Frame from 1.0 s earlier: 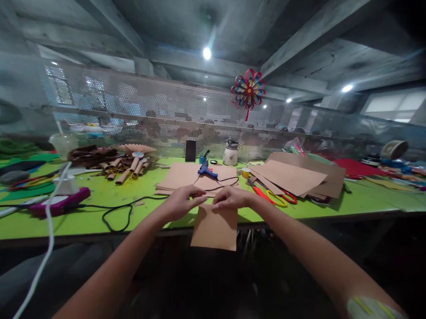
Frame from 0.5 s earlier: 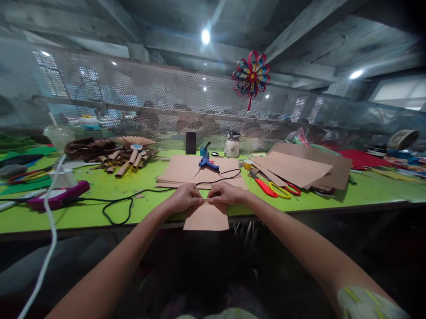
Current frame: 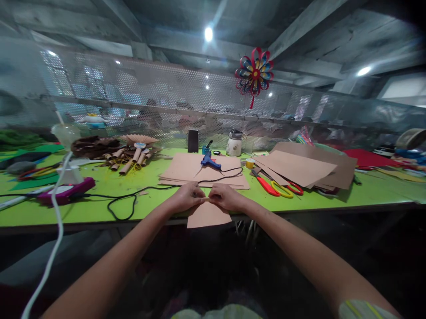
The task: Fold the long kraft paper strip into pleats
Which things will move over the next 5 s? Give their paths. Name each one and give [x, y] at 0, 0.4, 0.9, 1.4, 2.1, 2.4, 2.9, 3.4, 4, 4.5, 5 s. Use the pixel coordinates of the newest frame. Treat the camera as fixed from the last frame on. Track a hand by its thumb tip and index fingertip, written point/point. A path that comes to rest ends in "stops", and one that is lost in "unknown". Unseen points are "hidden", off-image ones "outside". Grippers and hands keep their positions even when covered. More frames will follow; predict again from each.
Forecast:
kraft paper strip: [208, 215] [208, 216] [209, 214] [210, 212] [208, 216] [209, 212] [208, 214] [210, 216] [220, 216] [219, 219] [232, 229]
left hand: [207, 200]/[205, 201] [208, 199]/[207, 204] [205, 200]/[206, 203] [204, 203]/[206, 206] [201, 201]/[199, 204] [203, 198]/[201, 202] [201, 201]/[199, 207] [206, 198]/[197, 205] [222, 192]/[213, 203] [219, 200]/[211, 211] [220, 228]/[217, 230]
right hand: [209, 201]/[211, 202] [214, 200]/[214, 203] [223, 201]/[222, 202] [224, 205]/[224, 205] [215, 203]/[220, 201] [216, 199]/[216, 198] [220, 204]/[219, 203] [221, 200]/[220, 200] [232, 198]/[222, 195] [239, 197]/[230, 180] [237, 222]/[234, 219]

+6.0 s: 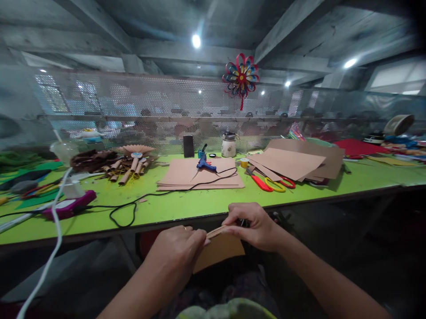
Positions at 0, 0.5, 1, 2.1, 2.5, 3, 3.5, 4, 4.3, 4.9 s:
kraft paper strip: [220, 248] [218, 250] [214, 252] [205, 226] [203, 235] [213, 262] [205, 228] [208, 216] [212, 215] [215, 214]
left hand: [205, 240]/[200, 251] [199, 244]/[203, 249] [190, 246]/[190, 257] [197, 211]/[193, 219] [194, 216]/[189, 223] [200, 239]/[203, 238] unknown
right hand: [226, 232]/[227, 232] [223, 233]/[222, 236] [224, 231]/[219, 231] [224, 195]/[221, 198] [226, 205]/[213, 204] [212, 245]/[200, 232] [213, 215]/[216, 213] [208, 204]/[209, 203] [211, 204]/[212, 202] [215, 201]/[215, 202]

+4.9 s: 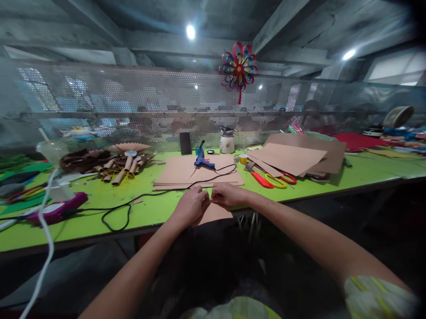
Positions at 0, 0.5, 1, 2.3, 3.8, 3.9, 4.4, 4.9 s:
kraft paper strip: [214, 214] [211, 212] [212, 212] [208, 212] [223, 247] [224, 252] [225, 263] [224, 265]
left hand: [210, 199]/[207, 202] [201, 201]/[204, 201] [203, 203]/[203, 205] [201, 197]/[198, 204] [212, 233]/[217, 230] [211, 236]/[216, 233] [207, 254]/[212, 254] [193, 263]/[197, 264]
right hand: [214, 200]/[214, 200] [220, 200]/[218, 201] [223, 200]/[224, 201] [219, 205]/[222, 204] [227, 224]/[224, 225] [229, 225]/[225, 227] [228, 246]/[221, 243] [230, 241]/[221, 245]

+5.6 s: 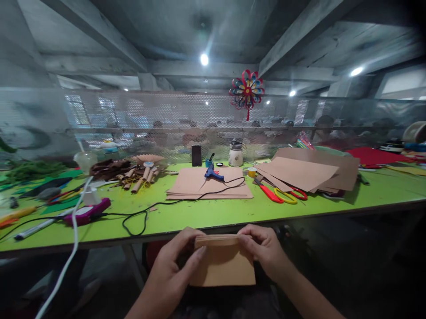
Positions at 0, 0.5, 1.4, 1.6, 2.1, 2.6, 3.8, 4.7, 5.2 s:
kraft paper strip: [223, 261] [213, 277] [219, 223] [214, 238] [219, 224] [220, 225] stops
left hand: [205, 250]/[207, 245] [209, 245]/[210, 245] [216, 220]/[216, 229] [216, 221]/[217, 230] [219, 210]/[217, 214] [217, 211]/[217, 215] [218, 212]/[214, 216] [213, 214]/[215, 217] [209, 219]/[212, 222]
right hand: [239, 239]/[238, 249] [232, 271]/[229, 272] [214, 260]/[215, 249] [218, 243]/[218, 233] [224, 208]/[223, 212] [225, 211]/[224, 212] [222, 213]/[222, 214] [232, 212]/[232, 212] [233, 215]/[234, 216]

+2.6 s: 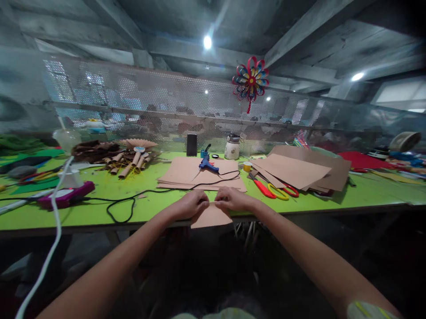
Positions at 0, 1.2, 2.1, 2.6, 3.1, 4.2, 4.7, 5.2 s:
left hand: [210, 203]/[208, 207] [210, 203]/[205, 208] [204, 205]/[206, 208] [201, 210]/[203, 214] [201, 211]/[201, 213] [210, 208]/[204, 211] [206, 205]/[203, 208] [201, 222]/[198, 229]
right hand: [217, 203]/[216, 204] [215, 204]/[214, 206] [225, 204]/[225, 205] [225, 208]/[226, 208] [221, 212]/[223, 210] [228, 219]/[227, 217] [222, 204]/[217, 197] [218, 219]/[219, 221]

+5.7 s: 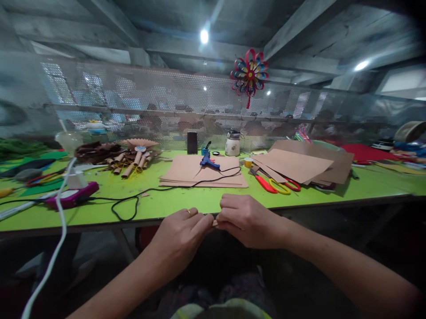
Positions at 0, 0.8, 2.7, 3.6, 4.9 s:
kraft paper strip: [215, 223] [217, 247] [221, 238] [216, 206] [215, 206]
left hand: [209, 227]/[207, 235] [208, 236]/[203, 243] [211, 246]/[212, 246] [210, 199]/[203, 209] [210, 200]/[209, 204]
right hand: [221, 223]/[225, 228] [230, 228]/[228, 229] [226, 226]/[226, 223] [220, 199]/[219, 199] [225, 200]/[224, 201]

